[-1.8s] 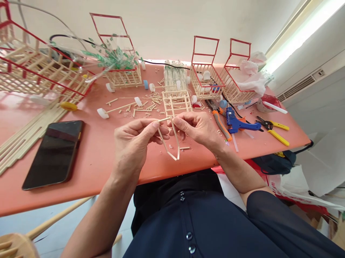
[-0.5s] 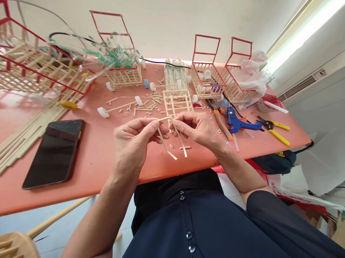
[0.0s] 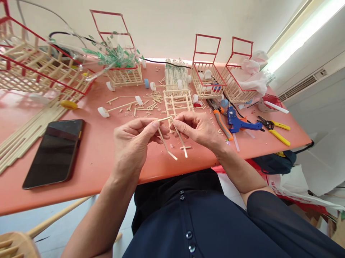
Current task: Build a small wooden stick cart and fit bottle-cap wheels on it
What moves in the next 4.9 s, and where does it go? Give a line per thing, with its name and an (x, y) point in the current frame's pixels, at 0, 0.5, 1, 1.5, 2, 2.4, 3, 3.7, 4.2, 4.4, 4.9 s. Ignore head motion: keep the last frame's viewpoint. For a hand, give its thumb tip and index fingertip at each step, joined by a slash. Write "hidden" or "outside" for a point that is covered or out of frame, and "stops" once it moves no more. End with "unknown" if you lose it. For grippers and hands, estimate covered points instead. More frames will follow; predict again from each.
small U-shaped wooden stick frame: (170, 133) (170, 133) (170, 133) (170, 134) (171, 131) (179, 111) (176, 115) stops
left hand: (163, 120)/(161, 123) (163, 120)/(162, 123) (163, 121)/(162, 123) (162, 121)/(161, 123) (165, 117)/(164, 121) (176, 91)/(173, 99) (170, 98)/(168, 106) (170, 100)/(169, 108) stops
right hand: (166, 125)/(172, 130) (166, 125)/(172, 131) (166, 126)/(172, 131) (165, 125)/(172, 131) (168, 122)/(175, 129) (179, 98)/(184, 110) (178, 103)/(179, 112) (180, 106)/(181, 116) stops

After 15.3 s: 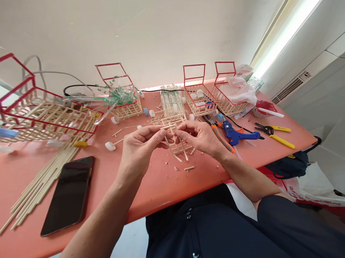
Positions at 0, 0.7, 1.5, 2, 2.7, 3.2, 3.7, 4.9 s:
left hand: (170, 129)/(166, 130) (171, 128)/(168, 130) (168, 131)/(169, 134) (170, 129)/(169, 133) (172, 131)/(171, 134) (172, 133)/(172, 136) (172, 134)/(171, 134) (176, 133)/(171, 134)
right hand: (170, 134)/(175, 138) (169, 134)/(175, 138) (169, 136)/(176, 140) (171, 133)/(173, 138) (168, 135)/(174, 142) (171, 136)/(174, 142) (172, 137)/(174, 143) (177, 131)/(179, 138)

